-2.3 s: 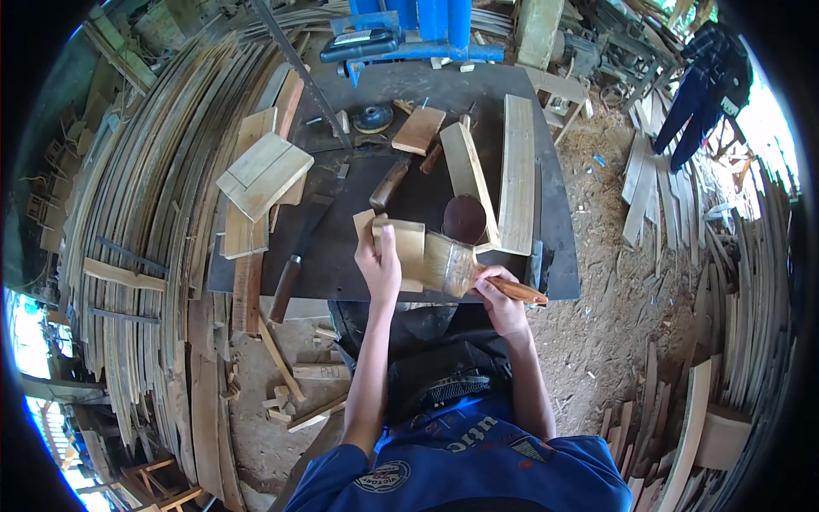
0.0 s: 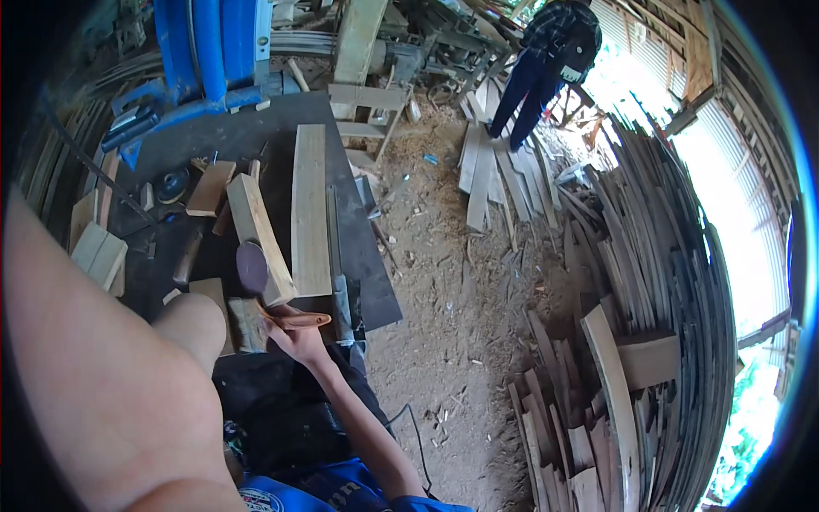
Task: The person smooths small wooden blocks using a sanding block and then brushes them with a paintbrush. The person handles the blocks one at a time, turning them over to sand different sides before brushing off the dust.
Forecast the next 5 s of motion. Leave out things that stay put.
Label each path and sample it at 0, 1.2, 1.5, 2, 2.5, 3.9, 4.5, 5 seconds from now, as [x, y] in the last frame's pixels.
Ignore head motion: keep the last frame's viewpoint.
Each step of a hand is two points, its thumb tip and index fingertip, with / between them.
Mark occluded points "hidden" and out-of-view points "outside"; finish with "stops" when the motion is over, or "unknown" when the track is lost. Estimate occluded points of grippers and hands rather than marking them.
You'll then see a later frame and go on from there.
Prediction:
wide paintbrush with wooden handle: [271, 323] [286, 321] [289, 318] [250, 289] [236, 308] [212, 349] [224, 391] [225, 339]
flat rectangular pale wooden block: [212, 307] [212, 307] [212, 307] [212, 307] [212, 307] [150, 423] [172, 398] [194, 399]
right hand: [268, 324]/[268, 311] [281, 324]/[283, 312] [284, 321]/[286, 312] [238, 301]/[240, 285] [235, 318]/[228, 309] [219, 395]/[214, 391] [247, 417]/[240, 417] [239, 388]/[232, 388]

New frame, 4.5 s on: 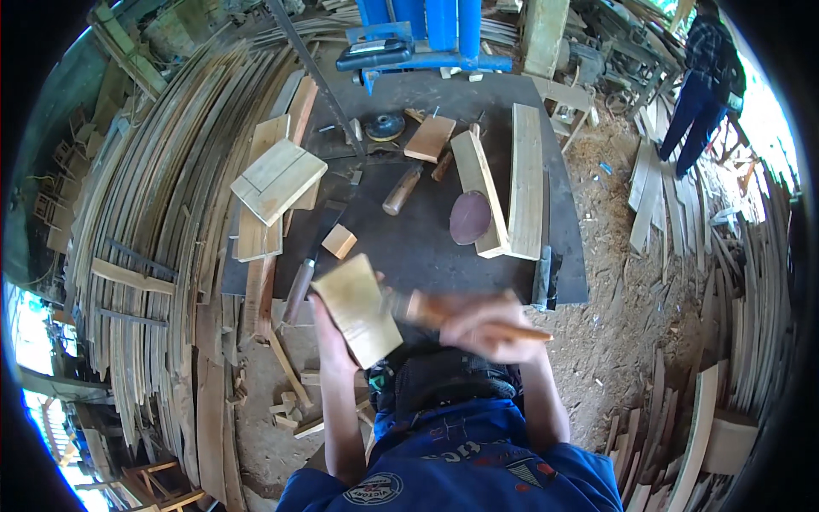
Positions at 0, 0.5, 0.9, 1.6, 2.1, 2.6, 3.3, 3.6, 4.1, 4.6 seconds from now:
wide paintbrush with wooden handle: [442, 314] [470, 263] [466, 326] [465, 320] [460, 313] [458, 342] [445, 323] [407, 362] [452, 315] [452, 350]
flat rectangular pale wooden block: [357, 311] [392, 318] [397, 314] [385, 323] [376, 320] [372, 313] [374, 333] [366, 309] [394, 352] [385, 297]
left hand: [305, 296]/[359, 268] [341, 296]/[389, 267] [351, 294]/[383, 282] [336, 276]/[370, 271] [334, 278]/[368, 274] [324, 273]/[349, 265] [341, 291]/[386, 274] [323, 279]/[363, 258] [348, 304]/[396, 295] [381, 272]/[353, 257]
right hand: [453, 344]/[449, 342] [462, 313]/[459, 310] [477, 342]/[474, 340] [476, 331]/[477, 320] [475, 327]/[478, 312] [462, 349]/[466, 340] [451, 342]/[454, 339] [408, 380]/[404, 371] [435, 339]/[434, 330] [445, 353]/[445, 347]

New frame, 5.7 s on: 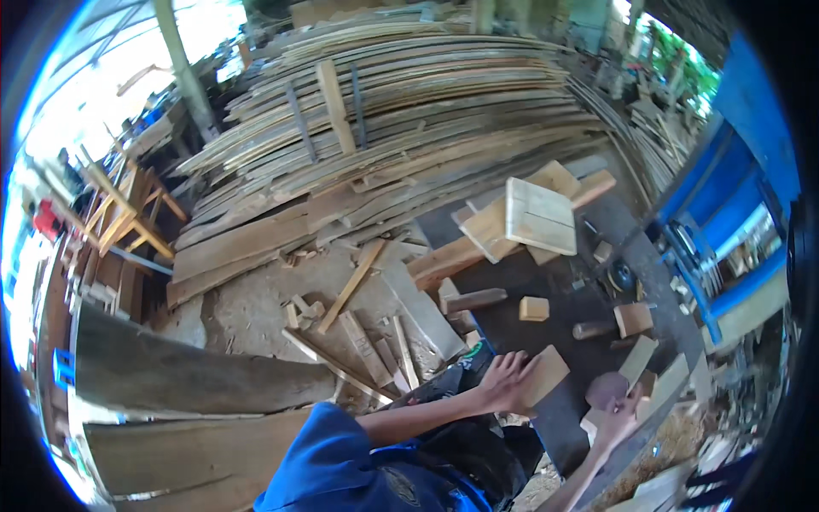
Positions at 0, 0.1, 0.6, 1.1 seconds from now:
round maroon sandpaper pad: [607, 390] [602, 387] [569, 385] [553, 382]
left hand: [530, 401]/[541, 352] [518, 408]/[532, 358] [546, 384]/[571, 350] [540, 349]/[543, 320]
right hand: [612, 403]/[635, 385] [599, 397]/[625, 382] [551, 403]/[568, 372] [532, 395]/[551, 356]

